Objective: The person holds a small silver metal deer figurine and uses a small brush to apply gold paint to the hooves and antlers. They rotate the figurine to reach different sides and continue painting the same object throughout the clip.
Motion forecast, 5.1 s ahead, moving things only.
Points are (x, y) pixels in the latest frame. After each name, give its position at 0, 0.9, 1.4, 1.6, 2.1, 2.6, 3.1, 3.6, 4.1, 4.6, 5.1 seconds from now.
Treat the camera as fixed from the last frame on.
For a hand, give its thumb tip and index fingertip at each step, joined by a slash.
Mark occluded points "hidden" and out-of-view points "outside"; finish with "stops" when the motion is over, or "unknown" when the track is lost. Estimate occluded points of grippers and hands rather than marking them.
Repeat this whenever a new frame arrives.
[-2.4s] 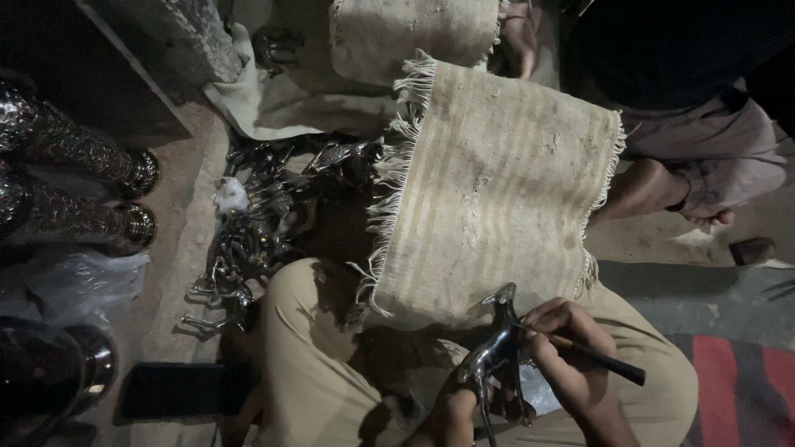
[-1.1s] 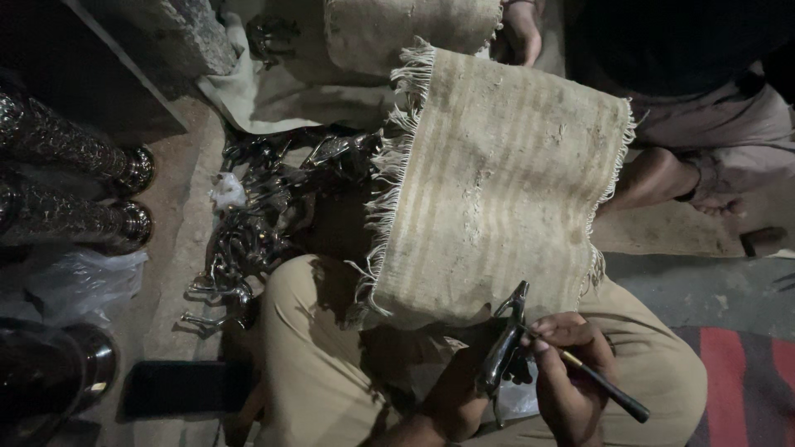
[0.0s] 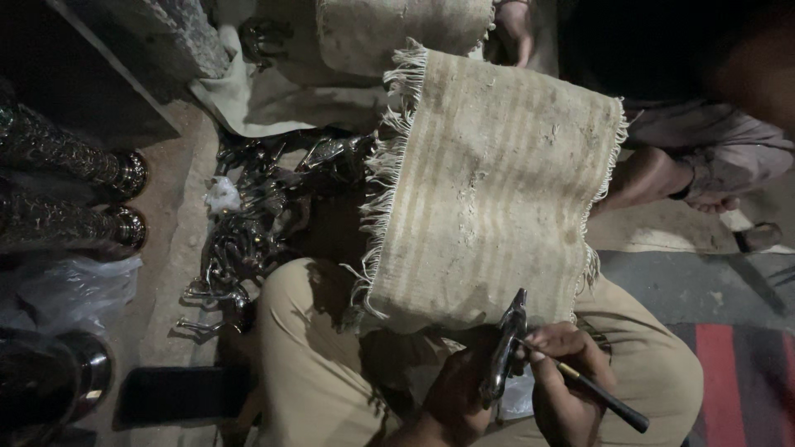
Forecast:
silver metal deer figurine: (503, 355) (505, 362) (505, 365) (505, 366) (513, 370) (535, 392) (557, 385) (513, 326) (538, 308) (497, 274) (516, 297)
small black-handled brush: (589, 387) (589, 387) (590, 392) (591, 393) (600, 394) (613, 426) (649, 394) (640, 394) (695, 391) (623, 335) (593, 332)
left hand: (502, 368)/(517, 343) (508, 382)/(513, 350) (513, 389)/(512, 347) (519, 391)/(513, 345) (518, 397)/(507, 341) (535, 413)/(509, 352) (540, 430)/(506, 355) (528, 375)/(490, 318) (528, 319)/(516, 301) (469, 298)/(476, 255) (508, 312)/(522, 273)
right hand: (537, 353)/(548, 355) (540, 362)/(547, 360) (540, 370)/(548, 365) (541, 369)/(549, 365) (563, 372)/(571, 372) (583, 388)/(578, 378) (637, 366)/(617, 351) (579, 365)/(595, 361) (619, 347)/(633, 355) (554, 300)/(563, 290) (537, 292)/(551, 282)

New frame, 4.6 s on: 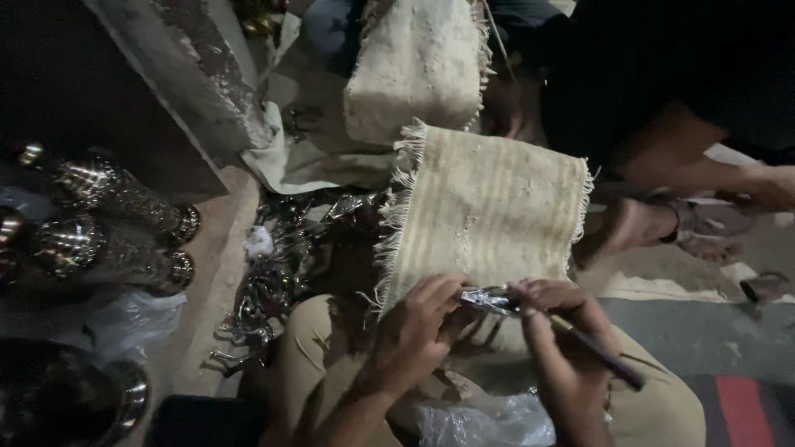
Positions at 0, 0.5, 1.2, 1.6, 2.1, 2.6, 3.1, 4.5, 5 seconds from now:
silver metal deer figurine: (489, 302) (491, 304) (489, 337) (484, 332) (484, 331) (495, 310) (491, 287) (487, 276) (484, 289)
small black-handled brush: (586, 341) (566, 344) (568, 394) (552, 395) (551, 395) (586, 374) (581, 349) (561, 352) (562, 352)
left hand: (467, 323)/(471, 285) (486, 316)/(494, 284) (475, 371)/(470, 363) (469, 370)/(472, 362) (468, 367)/(474, 360) (470, 322)/(480, 305) (478, 295)/(471, 272) (465, 279)/(458, 265) (461, 311)/(441, 299)
right hand: (531, 315)/(536, 305) (519, 312)/(528, 302) (519, 372)/(527, 368) (513, 374)/(527, 367) (516, 374)/(525, 366) (532, 343)/(544, 336) (523, 319)/(527, 317) (515, 307)/(524, 308) (509, 317)/(517, 317)

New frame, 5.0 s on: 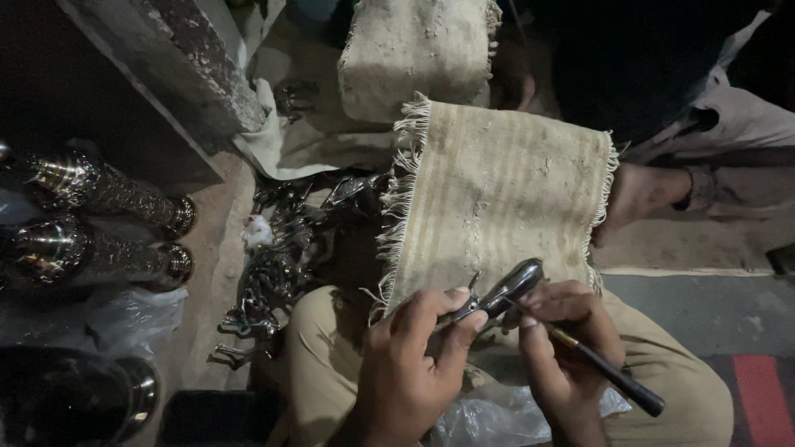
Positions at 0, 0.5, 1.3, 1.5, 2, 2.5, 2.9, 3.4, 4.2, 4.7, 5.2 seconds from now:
silver metal deer figurine: (504, 291) (506, 290) (489, 269) (537, 275) (503, 289) (510, 290) (513, 289) stops
small black-handled brush: (591, 356) (590, 357) (640, 337) (675, 345) (611, 326) (610, 321) (611, 324) (609, 319) (614, 315) (617, 306) (620, 304)
left hand: (478, 316)/(456, 301) (480, 316)/(458, 301) (449, 264)/(436, 253) (492, 311)/(488, 327) (484, 359)/(474, 285) (505, 349)/(504, 270) (508, 347)/(506, 269) (512, 324)/(504, 275) (519, 314)/(504, 275) stops
right hand: (530, 317)/(540, 317) (529, 318)/(538, 318) (595, 310)/(609, 305) (631, 317)/(643, 312) (564, 309)/(567, 300) (563, 305)/(562, 300) (564, 307)/(565, 300) (564, 308)/(568, 308) (565, 312)/(564, 306) (570, 309)/(569, 304) (570, 313)/(572, 306)

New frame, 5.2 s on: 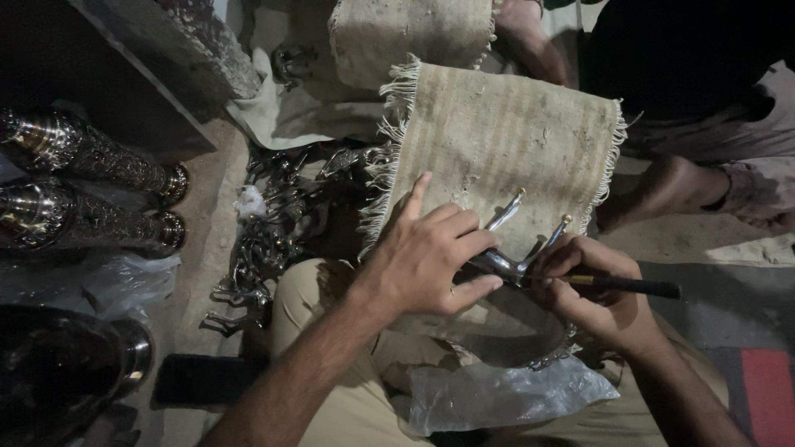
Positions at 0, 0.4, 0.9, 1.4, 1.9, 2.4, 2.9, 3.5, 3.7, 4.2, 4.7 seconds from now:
silver metal deer figurine: (496, 263) (497, 262) (497, 262) (497, 261) (505, 275) (508, 287) (472, 333) (462, 343) stops
small black-handled brush: (605, 283) (605, 283) (603, 280) (606, 277) (608, 340) (608, 333) (620, 367) (577, 381) (577, 380) stops
left hand: (495, 285)/(487, 242) (495, 288)/(490, 241) (494, 283)/(486, 243) (494, 280)/(486, 238) (517, 344)/(486, 251) (466, 337)/(504, 267) (485, 359)/(470, 306) (468, 349)/(461, 322) (468, 354)/(461, 324) (468, 352)/(461, 324) (462, 341)/(461, 323)
right hand: (552, 290)/(555, 283) (552, 288)/(554, 282) (552, 288)/(554, 283) (555, 289)/(555, 283) (566, 309)/(575, 306) (559, 306)/(567, 301) (563, 340)/(575, 331) (523, 352)/(533, 347) stops

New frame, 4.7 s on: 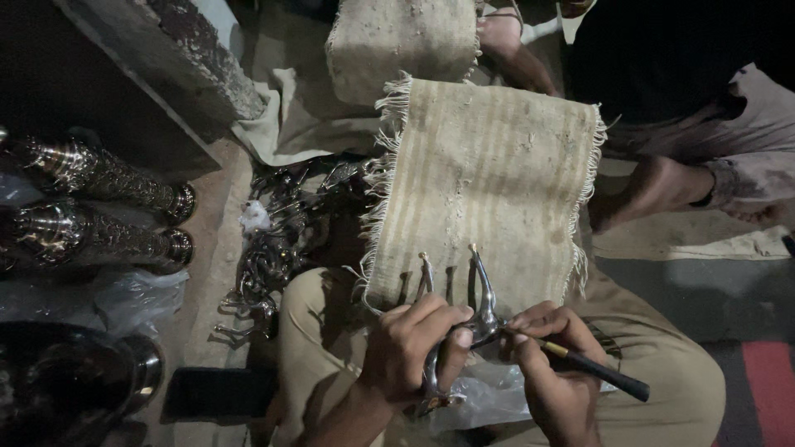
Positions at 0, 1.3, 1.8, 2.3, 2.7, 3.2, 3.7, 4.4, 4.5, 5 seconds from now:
silver metal deer figurine: (465, 332) (472, 305) (473, 304) (471, 297) (471, 288) (469, 264) (469, 247) (470, 235) stops
small black-handled brush: (576, 360) (594, 321) (593, 326) (594, 320) (595, 303) (595, 279) (593, 260) (593, 263) (593, 255) (588, 249)
left hand: (463, 330)/(461, 315) (456, 294)/(455, 289) (458, 293)/(458, 290) (456, 280)/(454, 287) (455, 267)/(451, 280) (459, 240)/(442, 259) (452, 219)/(448, 242) (452, 204)/(447, 234) (448, 202)/(442, 232) (451, 204)/(442, 215)
right hand: (522, 338)/(527, 337) (534, 314)/(539, 310) (532, 314)/(533, 314) (529, 307)/(537, 311) (532, 301)/(535, 295) (526, 273)/(532, 273) (524, 256)/(529, 252) (536, 259)/(538, 251) (532, 254)/(537, 245) (526, 243)/(530, 237)

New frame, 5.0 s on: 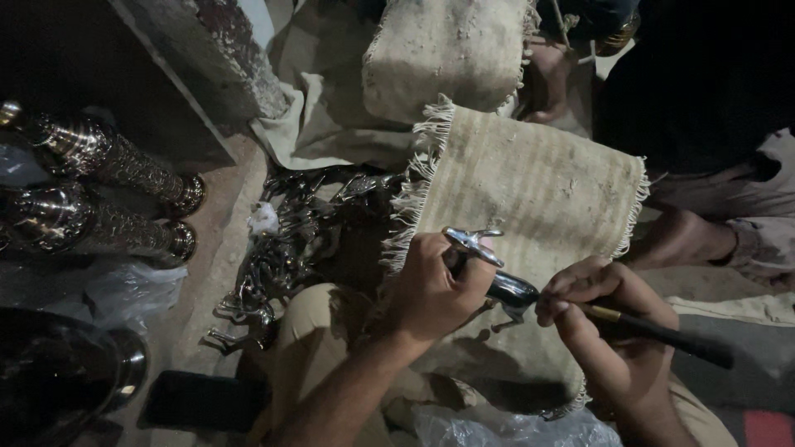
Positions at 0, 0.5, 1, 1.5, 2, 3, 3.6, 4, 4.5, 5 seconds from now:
silver metal deer figurine: (503, 286) (504, 284) (506, 273) (505, 260) (505, 255) (486, 275) (480, 289) stops
small black-handled brush: (634, 324) (638, 319) (638, 309) (639, 284) (640, 272) (616, 361) (608, 346) (605, 347) (605, 341) (609, 329)
left hand: (486, 250)/(474, 260) (484, 247)/(475, 269) (485, 231)/(471, 265) (488, 220)/(478, 253) (486, 214)/(479, 251) (472, 260)/(461, 245) (451, 273)/(442, 256) (449, 277)/(444, 265) (450, 277)/(439, 255) (452, 272)/(447, 258)
right hand: (564, 306)/(569, 299) (566, 302)/(568, 295) (562, 292)/(567, 287) (561, 277)/(569, 272) (567, 277)/(566, 268) (557, 335)/(565, 326) (546, 314)/(554, 312) (543, 316)/(554, 319) (547, 316)/(554, 316) (545, 311)/(548, 305)

